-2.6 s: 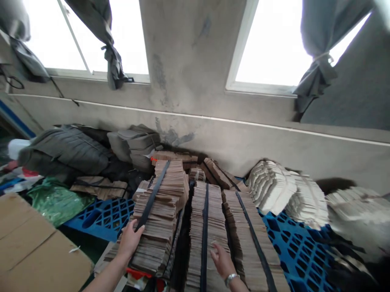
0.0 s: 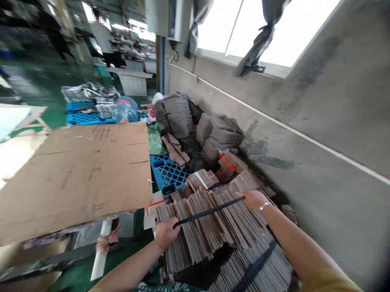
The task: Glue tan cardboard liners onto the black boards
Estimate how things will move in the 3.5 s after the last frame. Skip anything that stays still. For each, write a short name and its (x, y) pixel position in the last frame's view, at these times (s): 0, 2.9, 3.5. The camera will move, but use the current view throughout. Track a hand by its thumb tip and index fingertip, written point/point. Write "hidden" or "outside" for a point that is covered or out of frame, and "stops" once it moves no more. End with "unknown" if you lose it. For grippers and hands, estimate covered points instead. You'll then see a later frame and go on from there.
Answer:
bundle of tan cardboard liners with dark strap: (211, 220) outside outside
left hand: (176, 226)/(175, 228) (210, 277)/(221, 253) outside
right hand: (222, 184)/(225, 186) outside outside

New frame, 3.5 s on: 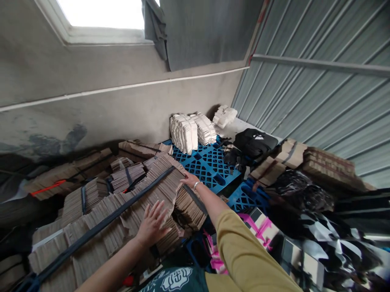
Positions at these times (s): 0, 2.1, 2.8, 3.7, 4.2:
bundle of tan cardboard liners with dark strap: (116, 219) (122, 219) (121, 215) (123, 215) (116, 219)
left hand: (168, 227)/(169, 209) (167, 220)/(177, 212) (166, 218)/(163, 202) (161, 224)/(162, 210) (162, 224)/(163, 211)
right hand: (181, 181)/(182, 175) (182, 178)/(180, 171) (171, 210)/(175, 200) (169, 215)/(173, 205) (170, 216)/(173, 205)

